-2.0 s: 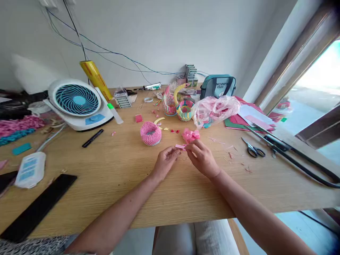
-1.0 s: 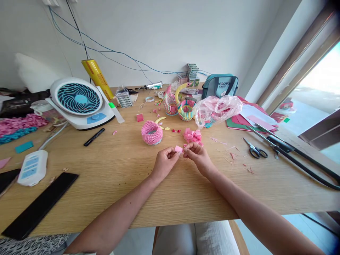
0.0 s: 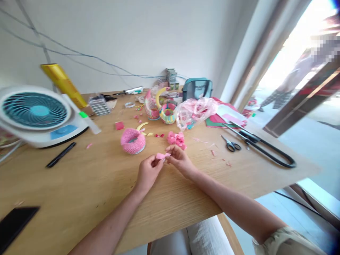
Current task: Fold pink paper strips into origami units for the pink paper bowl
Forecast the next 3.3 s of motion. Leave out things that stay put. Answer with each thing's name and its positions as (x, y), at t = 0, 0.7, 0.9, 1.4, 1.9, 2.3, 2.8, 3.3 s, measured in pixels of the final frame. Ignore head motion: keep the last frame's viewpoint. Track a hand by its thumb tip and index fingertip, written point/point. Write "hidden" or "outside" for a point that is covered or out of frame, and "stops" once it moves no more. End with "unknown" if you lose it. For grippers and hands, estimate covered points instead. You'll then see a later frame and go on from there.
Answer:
small pink paper strip: (161, 156) (162, 152) (161, 155) (165, 162) (161, 163) (161, 163) (162, 163) (164, 166)
right hand: (165, 157)/(168, 152) (162, 162)/(165, 151) (162, 161)/(164, 154) (166, 157)/(168, 158) (168, 162)/(164, 163) (169, 162)/(164, 164) (166, 161)/(165, 160) (166, 163)/(166, 166)

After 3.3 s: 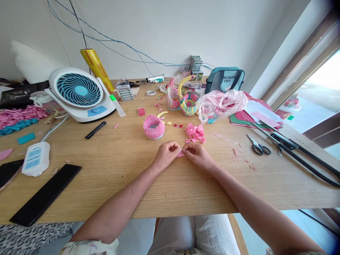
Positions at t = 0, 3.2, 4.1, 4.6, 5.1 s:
small pink paper strip: (181, 154) (180, 142) (184, 144) stops
left hand: (180, 149)/(179, 153) (181, 146)/(178, 145) (181, 145)/(181, 147) stops
right hand: (183, 151)/(183, 155) (189, 146)/(185, 145) (184, 145)/(185, 146) (185, 144)/(185, 145) (182, 148)/(182, 149)

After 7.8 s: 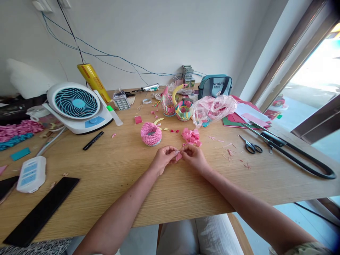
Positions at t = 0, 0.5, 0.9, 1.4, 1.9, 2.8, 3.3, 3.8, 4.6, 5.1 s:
small pink paper strip: (178, 156) (179, 156) (179, 156) (178, 151) (177, 149) (181, 150) (179, 148) (177, 149) (179, 150) (180, 152)

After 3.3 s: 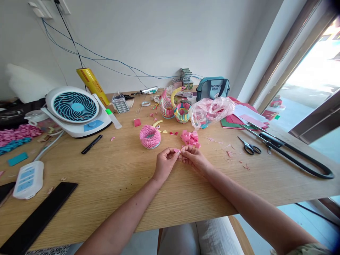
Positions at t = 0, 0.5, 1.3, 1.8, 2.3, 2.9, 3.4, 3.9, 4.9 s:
left hand: (180, 153)/(179, 152) (180, 152)/(178, 154) (179, 151)/(179, 152) (178, 154)/(179, 157) (176, 156)/(177, 160) (175, 156)/(178, 160) (176, 156)/(178, 159) stops

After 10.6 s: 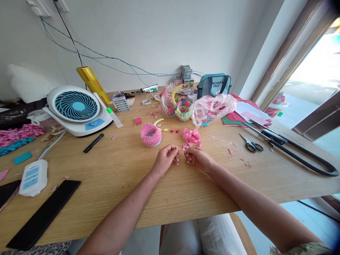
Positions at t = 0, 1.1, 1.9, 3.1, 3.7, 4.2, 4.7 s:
small pink paper strip: hidden hidden (186, 147) (184, 149) (182, 152) stops
left hand: (180, 150)/(180, 152) (179, 151)/(177, 156) (172, 151)/(170, 151) (182, 154)/(185, 150) (182, 154)/(185, 151) stops
right hand: (184, 148)/(186, 153) (181, 150)/(187, 157) (188, 143)/(190, 145) (186, 149)/(185, 150) (185, 151)/(184, 152) (185, 152)/(183, 153) (185, 153)/(181, 154)

